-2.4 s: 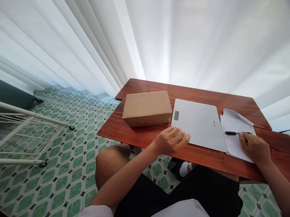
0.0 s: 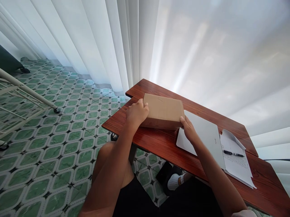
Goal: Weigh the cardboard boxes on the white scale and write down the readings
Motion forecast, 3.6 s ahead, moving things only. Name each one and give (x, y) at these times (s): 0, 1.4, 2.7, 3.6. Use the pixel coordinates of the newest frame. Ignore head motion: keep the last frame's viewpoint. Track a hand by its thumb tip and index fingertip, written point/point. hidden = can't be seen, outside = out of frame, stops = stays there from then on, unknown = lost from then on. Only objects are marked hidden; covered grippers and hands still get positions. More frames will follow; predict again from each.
brown cardboard box: (162, 111) (201, 110) (215, 129) (213, 131)
left hand: (146, 104)/(143, 104) (187, 115)/(183, 99) (203, 132)/(197, 117) (201, 132)/(194, 119)
right hand: (181, 116)/(177, 113) (227, 126)/(220, 116) (245, 143)/(232, 136) (242, 145)/(228, 142)

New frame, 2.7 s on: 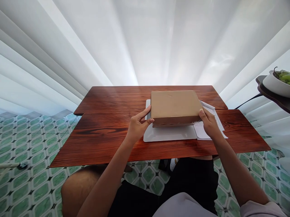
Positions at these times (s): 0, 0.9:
right hand: (200, 109)/(193, 107) (199, 112)/(192, 113)

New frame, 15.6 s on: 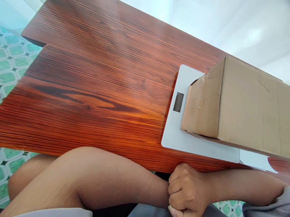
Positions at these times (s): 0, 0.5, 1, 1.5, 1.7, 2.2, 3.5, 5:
brown cardboard box: (242, 108) (242, 108) (242, 108) (242, 108) (242, 108) (238, 112) (244, 100) (110, 75)
right hand: (169, 209)/(186, 207) (173, 203)/(185, 203) (175, 204)/(193, 206) (281, 202)/(269, 216) outside outside unknown

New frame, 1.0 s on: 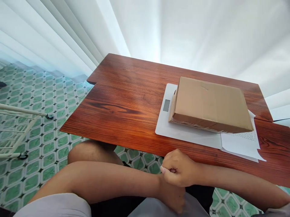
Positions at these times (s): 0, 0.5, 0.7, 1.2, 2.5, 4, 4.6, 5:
brown cardboard box: (209, 105) (209, 105) (209, 105) (204, 106) (194, 96) (125, 92) (125, 95) (125, 95)
left hand: (177, 205)/(171, 199) (195, 174)/(186, 177) (176, 145)/(183, 148) (171, 105)/(165, 93) (153, 100)/(157, 88) (86, 96)/(88, 83) (89, 101)/(91, 89) (88, 101)/(87, 88)
right hand: (163, 172)/(176, 173) (227, 155)/(228, 172) (272, 152)/(250, 157) (247, 125)/(243, 110) unknown

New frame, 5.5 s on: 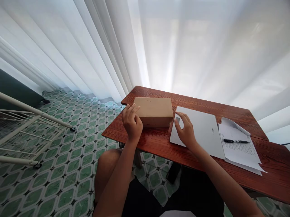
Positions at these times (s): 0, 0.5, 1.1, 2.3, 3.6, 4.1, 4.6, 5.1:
black and silver pen: (236, 142) (236, 142) (234, 141) (273, 159) (267, 155) (267, 154) (265, 154) (269, 154)
left hand: (136, 115)/(141, 107) (195, 151)/(199, 153) (254, 191)/(254, 189) (250, 184)/(251, 181) (249, 185)/(248, 182) stops
right hand: (177, 120)/(175, 111) (219, 137)/(212, 131) (242, 142)/(237, 136) (256, 143)/(256, 148) (241, 143)/(245, 152) (241, 144)/(245, 153) (240, 144)/(246, 153) (243, 144)/(246, 152)

